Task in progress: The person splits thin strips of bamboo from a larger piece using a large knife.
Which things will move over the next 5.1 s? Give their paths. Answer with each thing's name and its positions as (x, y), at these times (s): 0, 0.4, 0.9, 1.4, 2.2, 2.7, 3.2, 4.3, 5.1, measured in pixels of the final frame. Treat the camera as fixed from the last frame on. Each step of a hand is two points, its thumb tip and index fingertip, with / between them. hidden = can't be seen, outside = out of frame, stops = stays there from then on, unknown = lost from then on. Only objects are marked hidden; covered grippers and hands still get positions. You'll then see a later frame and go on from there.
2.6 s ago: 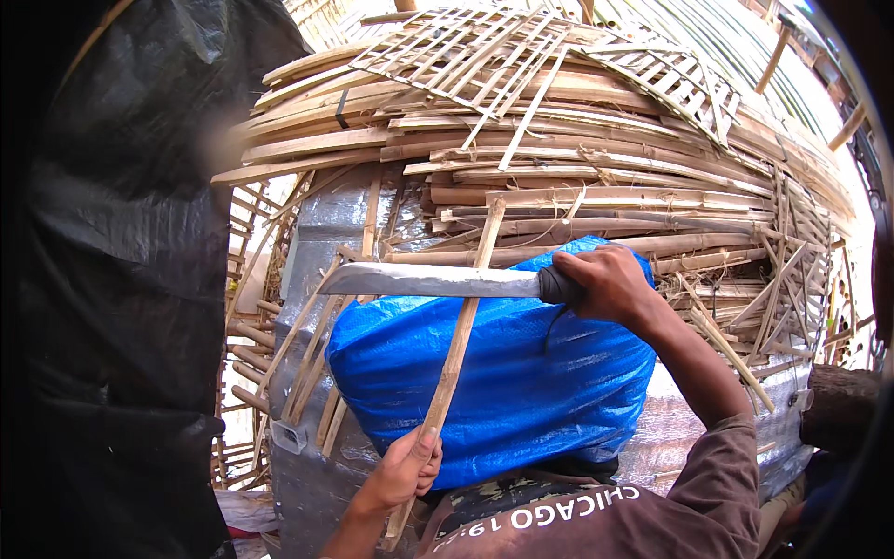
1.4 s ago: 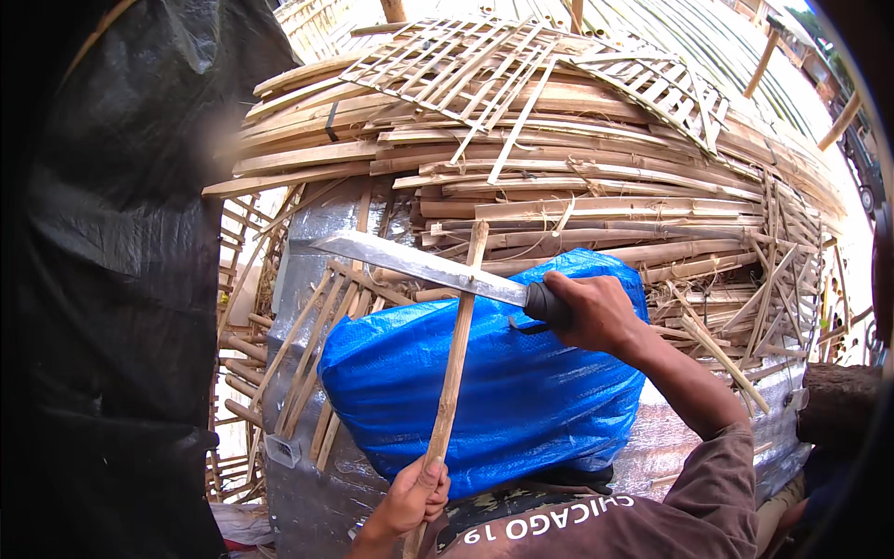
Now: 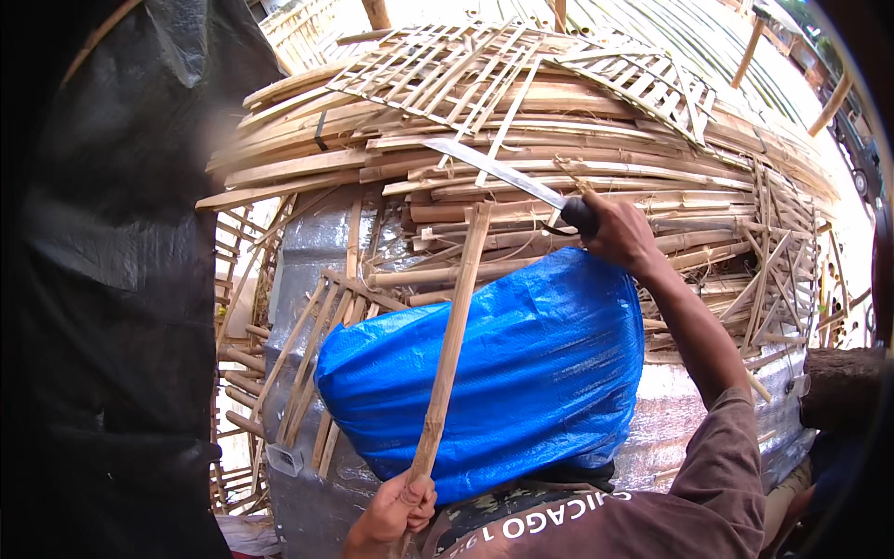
large knife with black wrapped handle: (514, 177) (515, 193) (430, 304) (436, 319) (485, 197) (483, 184) (502, 185) (398, 205) (353, 215)
flat bamboo strip: (447, 366) (442, 362) (446, 372) (451, 375) (399, 343) (344, 247) (324, 201) (369, 204) (374, 218)
left hand: (418, 472)/(427, 490) (425, 453)/(432, 471) (428, 456)/(436, 476) (431, 458)/(436, 478) (398, 317)/(420, 315) (291, 192)/(362, 217) (289, 165)/(288, 176) (280, 187)/(298, 212) (280, 216)/(304, 241)
right hand: (582, 235)/(585, 219) (592, 261)/(593, 241) (547, 320)/(543, 296) (553, 305)/(547, 284) (557, 306)/(563, 275) (502, 281)/(510, 264) (506, 274)/(518, 262) (462, 300)/(465, 271) (431, 300)/(433, 265)

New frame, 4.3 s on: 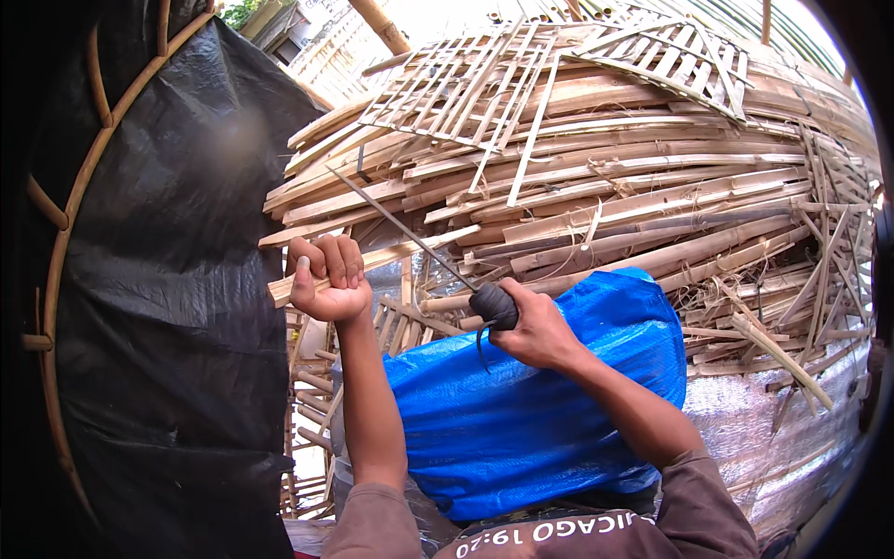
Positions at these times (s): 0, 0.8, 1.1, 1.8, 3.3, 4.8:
large knife with black wrapped handle: (422, 245) (382, 258) (370, 260) (389, 252) (432, 239) (375, 262)
flat bamboo strip: (377, 259) (384, 271) (390, 274) (386, 278) stops
left hand: (293, 259)/(317, 273) (295, 285)/(325, 299) (308, 287)/(330, 303) (317, 291)/(338, 306) (308, 305)/(331, 315) (309, 318)/(326, 307)
right hand: (493, 330)/(495, 301) (465, 332)/(464, 297) (465, 332)/(466, 300) (471, 324)/(473, 297) (485, 315)/(487, 289) (460, 323)/(457, 297)

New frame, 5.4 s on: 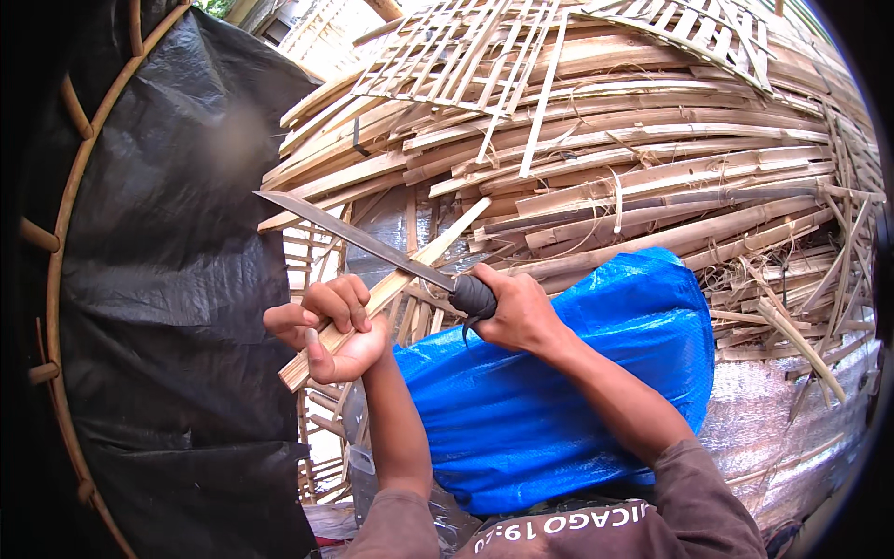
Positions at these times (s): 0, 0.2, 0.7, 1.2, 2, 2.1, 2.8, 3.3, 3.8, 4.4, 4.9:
large knife with black wrapped handle: (380, 250) (383, 243) (331, 270) (356, 252) (346, 268) (362, 251) (413, 231) (407, 232) (415, 228) (352, 251) (322, 268)
flat bamboo strip: (388, 288) (389, 288) (395, 285) (385, 298) (390, 289) (388, 290) (389, 282) (383, 285) (379, 279) (366, 262) (388, 274)
left hand: (306, 337)/(307, 316) (254, 374)/(252, 341) (243, 372)/(216, 319) (243, 375)/(224, 330) (236, 374)/(210, 323) (232, 369)/(209, 319) (238, 368)/(214, 322) (234, 360)/(211, 319) (230, 356)/(212, 313) (202, 307)/(219, 294) (220, 336)/(217, 308)
right hand: (479, 314)/(474, 283) (481, 313)/(479, 281) (460, 360)/(453, 316) (470, 338)/(466, 304) (467, 345)/(465, 308) (481, 320)/(482, 288) (480, 321)/(485, 288) (488, 315)/(486, 283) (490, 300)/(491, 274) (465, 325)/(463, 291) (456, 338)/(452, 300)

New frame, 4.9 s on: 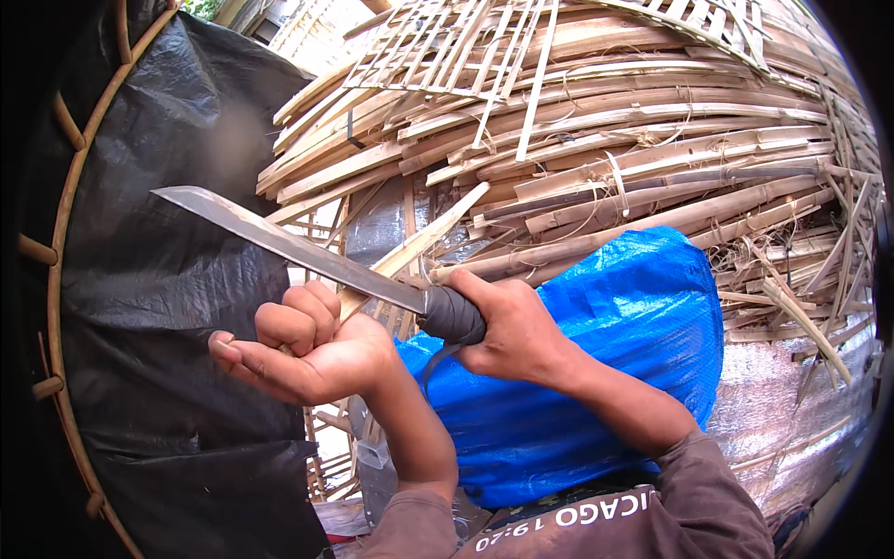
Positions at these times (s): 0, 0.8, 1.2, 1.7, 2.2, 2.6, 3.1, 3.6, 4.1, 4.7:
large knife with black wrapped handle: (321, 261) (424, 203) (442, 198) (449, 203) (452, 199) (458, 194) (489, 199) (437, 190) (434, 196) (377, 184)
flat bamboo strip: (390, 263) (380, 257) (379, 262) (370, 259) (349, 219) (346, 196) (341, 190) (351, 188) (349, 190) (343, 191)
left hand: (217, 336)/(213, 307) (210, 322)/(223, 294) (206, 327)/(211, 302) (199, 316)/(209, 297) (175, 236)/(186, 234) (170, 193)/(177, 185) (171, 179)/(175, 172) (172, 171)/(173, 163) (171, 181)/(179, 174) (173, 170)/(178, 166)
right hand: (462, 328)/(457, 289) (492, 292)/(496, 263) (506, 281)/(509, 257) (509, 275)/(511, 252) (506, 274)/(509, 249) (506, 270)/(514, 249) (517, 271)/(525, 249) (499, 271)/(502, 246) (495, 274)/(504, 252) (480, 278)/(486, 246)

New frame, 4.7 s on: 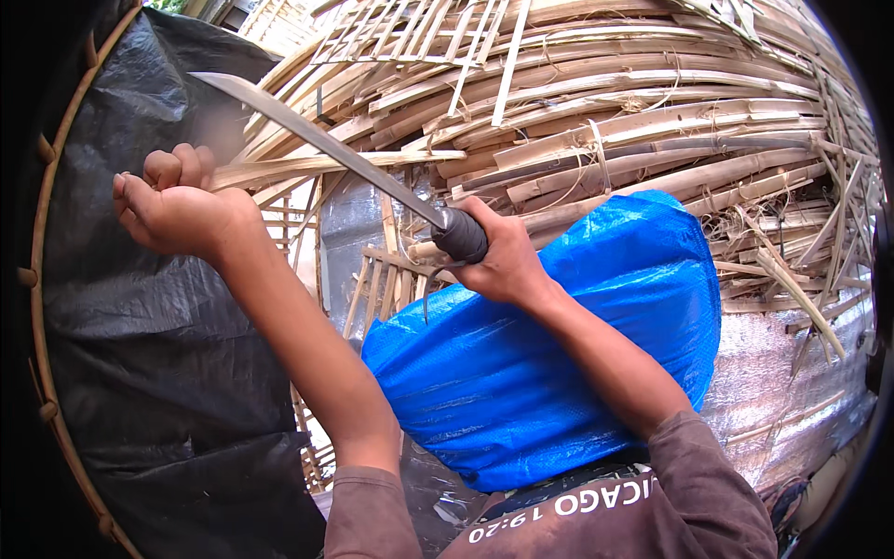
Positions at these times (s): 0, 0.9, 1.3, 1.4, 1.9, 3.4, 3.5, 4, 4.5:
large knife with black wrapped handle: (346, 157) (452, 168) (391, 174) (363, 183) (428, 152) (460, 185) (448, 172) (421, 167) (433, 167)
flat bamboo strip: (307, 165) (314, 154) (315, 163) (312, 160) (314, 151) (285, 164) (267, 159) (288, 142) (292, 139)
left hand: (128, 161)/(134, 157) (132, 152)/(136, 150) (134, 173)/(139, 171) (131, 174)/(137, 169) (139, 156)/(144, 153) (128, 180)/(127, 179) (103, 191)/(106, 185) (118, 158)/(116, 154) (116, 160)/(123, 153)
right hand: (462, 250)/(466, 216) (497, 241)/(504, 223) (475, 253)/(476, 224) (469, 259)/(470, 228) (482, 245)/(488, 221) (502, 254)/(509, 234) (497, 248)/(505, 227) (483, 247)/(490, 224) (497, 250)/(502, 223)

